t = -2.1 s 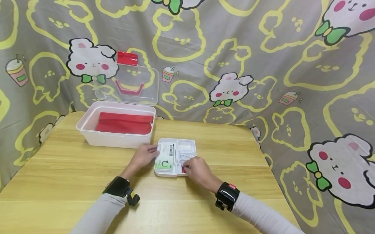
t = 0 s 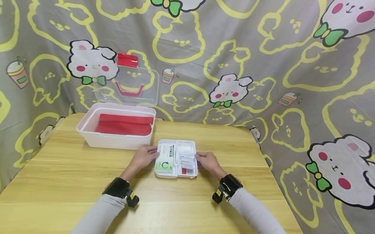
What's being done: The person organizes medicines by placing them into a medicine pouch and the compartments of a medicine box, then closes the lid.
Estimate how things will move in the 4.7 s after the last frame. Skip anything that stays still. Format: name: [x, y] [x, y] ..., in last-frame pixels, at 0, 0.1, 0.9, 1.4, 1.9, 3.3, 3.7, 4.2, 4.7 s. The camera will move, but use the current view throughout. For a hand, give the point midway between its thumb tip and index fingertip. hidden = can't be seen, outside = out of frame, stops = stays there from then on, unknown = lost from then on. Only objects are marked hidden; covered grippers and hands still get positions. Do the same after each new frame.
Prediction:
small red and white medicine packet: [187, 171] [187, 171] [187, 171] [187, 171] [187, 171] [191, 149] [178, 127] [134, 119] [117, 121]
white compartment tray: [176, 159] [176, 159] [176, 159] [177, 158] [177, 158] [181, 138] [171, 114] [126, 107] [110, 112]
left hand: [157, 151] [157, 151] [167, 139] [180, 155] [180, 156] [178, 134] [167, 109] [128, 95] [106, 103]
right hand: [196, 155] [196, 155] [196, 157] [196, 156] [196, 156] [195, 157] [192, 154] [192, 160] [175, 138]

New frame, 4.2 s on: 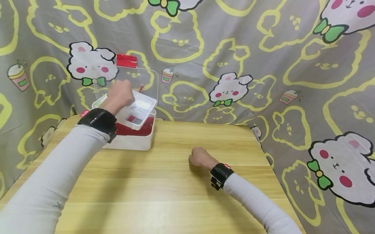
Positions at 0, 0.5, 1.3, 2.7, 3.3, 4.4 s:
small red and white medicine packet: [134, 120] [117, 122] [112, 122] [120, 125] [121, 130] [117, 129]
white compartment tray: [125, 108] [110, 113] [103, 112] [113, 112] [114, 117] [109, 117]
left hand: [127, 96] [105, 104] [98, 104] [108, 107] [109, 112] [103, 112]
right hand: [193, 159] [175, 138] [151, 127] stops

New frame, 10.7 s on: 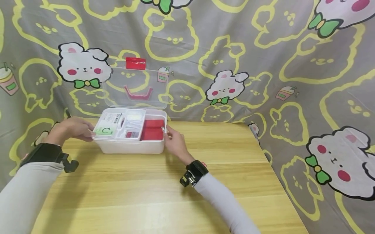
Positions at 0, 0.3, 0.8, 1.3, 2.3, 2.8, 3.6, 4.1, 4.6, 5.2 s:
small red and white medicine packet: [132, 135] [150, 136] [171, 137] [173, 139] [176, 146] stops
white compartment tray: [120, 124] [138, 125] [159, 126] [161, 127] [163, 134] stops
white medicine box with clear lid and red latch: [130, 133] [149, 133] [170, 134] [172, 135] [173, 142] [174, 142] [174, 142] [174, 141] stops
right hand: [165, 129] [182, 130] [203, 133] [205, 134] [209, 142] [208, 142] [209, 142] [209, 142] [210, 138] [198, 105]

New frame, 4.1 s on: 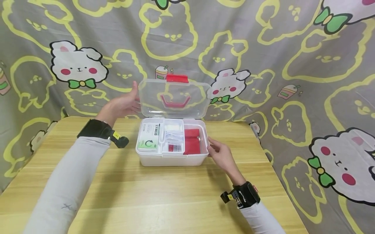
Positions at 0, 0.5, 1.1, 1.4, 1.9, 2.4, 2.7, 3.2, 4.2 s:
left hand: [140, 92] [140, 98] [138, 106] [137, 110] [137, 120] [138, 126] [139, 126] [147, 125] [147, 125]
right hand: [208, 143] [210, 139] [197, 106] [189, 104] [185, 119] [182, 145] [182, 148] stops

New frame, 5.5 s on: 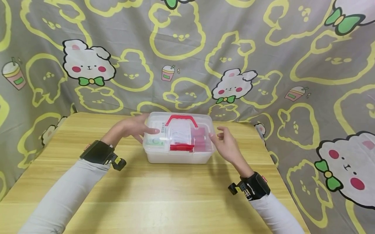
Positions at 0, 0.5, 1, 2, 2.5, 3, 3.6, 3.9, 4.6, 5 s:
left hand: [157, 125] [157, 124] [154, 124] [154, 124] [154, 125] [154, 125] [154, 126] [154, 125] [157, 127] [168, 141]
right hand: [213, 132] [212, 135] [213, 136] [213, 137] [213, 137] [213, 137] [192, 137] [190, 141] [192, 145] [191, 144]

